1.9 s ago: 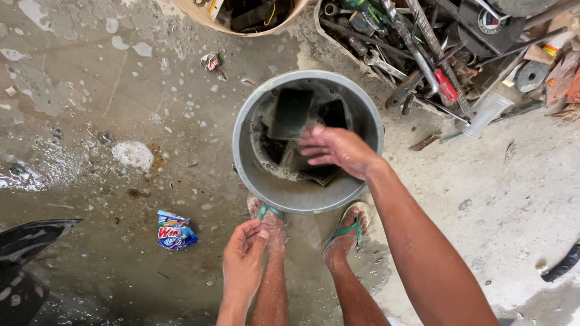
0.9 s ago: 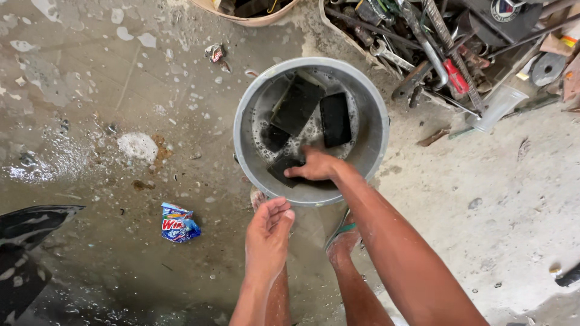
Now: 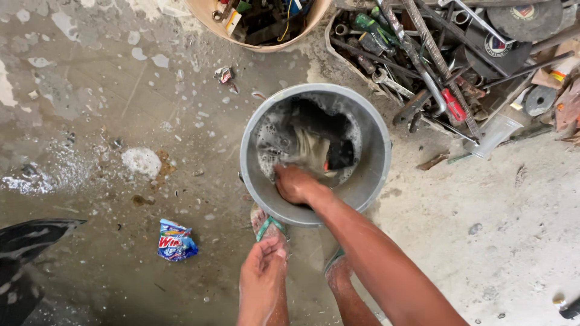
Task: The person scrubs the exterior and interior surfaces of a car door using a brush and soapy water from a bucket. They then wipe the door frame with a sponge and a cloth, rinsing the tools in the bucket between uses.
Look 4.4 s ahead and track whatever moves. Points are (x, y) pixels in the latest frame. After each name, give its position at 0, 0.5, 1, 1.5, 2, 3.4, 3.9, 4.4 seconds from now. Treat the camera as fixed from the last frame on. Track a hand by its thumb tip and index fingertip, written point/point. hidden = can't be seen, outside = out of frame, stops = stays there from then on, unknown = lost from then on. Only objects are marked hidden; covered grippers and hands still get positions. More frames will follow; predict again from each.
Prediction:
dark grey sandpaper sheet: hidden hidden (314, 187) (333, 190) (296, 153) hidden hidden hidden
left hand: (281, 256)/(280, 246) (259, 273)/(258, 263) (291, 240)/(282, 225) (309, 211)/(289, 191) (274, 266)/(261, 247) (338, 281)/(330, 279) unknown
right hand: (280, 184)/(277, 179) (291, 154)/(299, 146) (318, 195)/(314, 190) (334, 199)/(337, 203) (286, 136)/(288, 125) (373, 265)/(364, 250) unknown

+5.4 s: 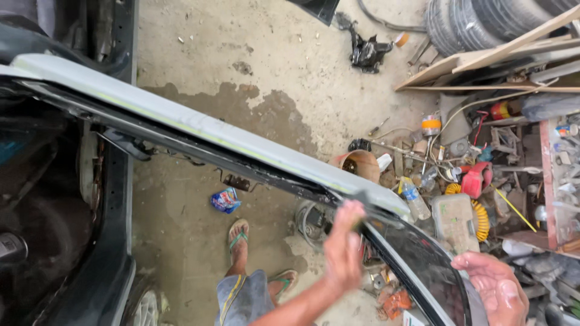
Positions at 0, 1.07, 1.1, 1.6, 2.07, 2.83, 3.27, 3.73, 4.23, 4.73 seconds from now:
dark sandpaper sheet with yellowish backing: (359, 205) (439, 288) (441, 307) (261, 292) hidden outside (340, 191) (217, 309) hidden outside
left hand: (352, 242)/(361, 218) (412, 325)/(439, 287) outside/(437, 295) outside/(220, 302) unknown
right hand: (504, 290)/(471, 267) (517, 272)/(475, 245) (516, 269)/(474, 242) (490, 240)/(461, 215) (357, 160)/(357, 142) (532, 273)/(486, 255) (539, 285)/(524, 279) unknown

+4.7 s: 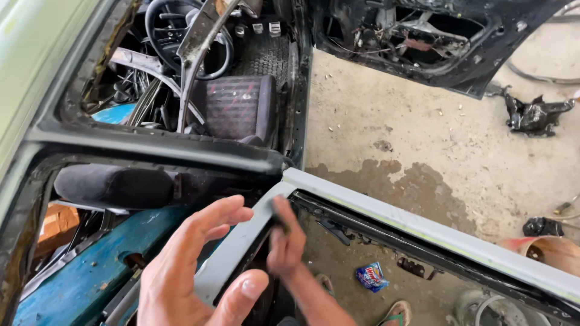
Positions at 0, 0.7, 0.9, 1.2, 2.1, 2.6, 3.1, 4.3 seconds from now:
dark sandpaper sheet with yellowish backing: (277, 216) (277, 187) (281, 175) (289, 172) (247, 240) (252, 229) (286, 222) outside
left hand: (256, 284)/(237, 206) (247, 267)/(236, 218) (254, 264)/(240, 217) (254, 262)/(243, 219) outside/(234, 224) (224, 314)/(235, 221) (193, 293)/(206, 225) outside/(236, 233)
right hand: (276, 229)/(273, 217) (284, 202)/(285, 208) (288, 187)/(291, 201) (291, 182)/(296, 188) (242, 317)/(230, 290) (252, 290)/(244, 263) (280, 231)/(294, 208) outside

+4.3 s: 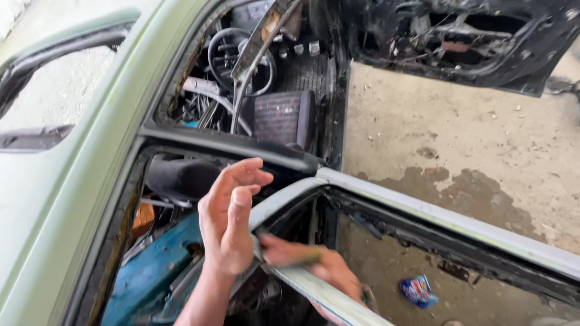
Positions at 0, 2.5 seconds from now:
dark sandpaper sheet with yellowish backing: (297, 260) outside
right hand: (335, 288)/(289, 278) outside

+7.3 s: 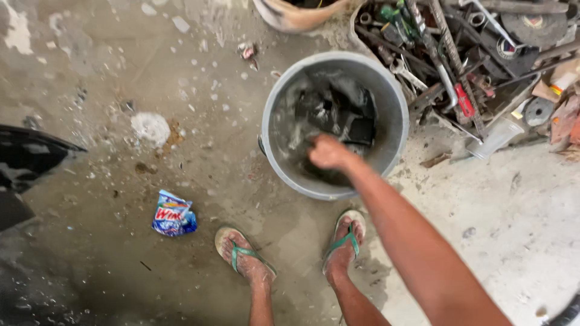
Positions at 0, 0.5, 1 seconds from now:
beige cloth: hidden (302, 151) (320, 128)
right hand: (307, 162)/(316, 162) (325, 173)/(327, 161) (344, 146)/(334, 140)

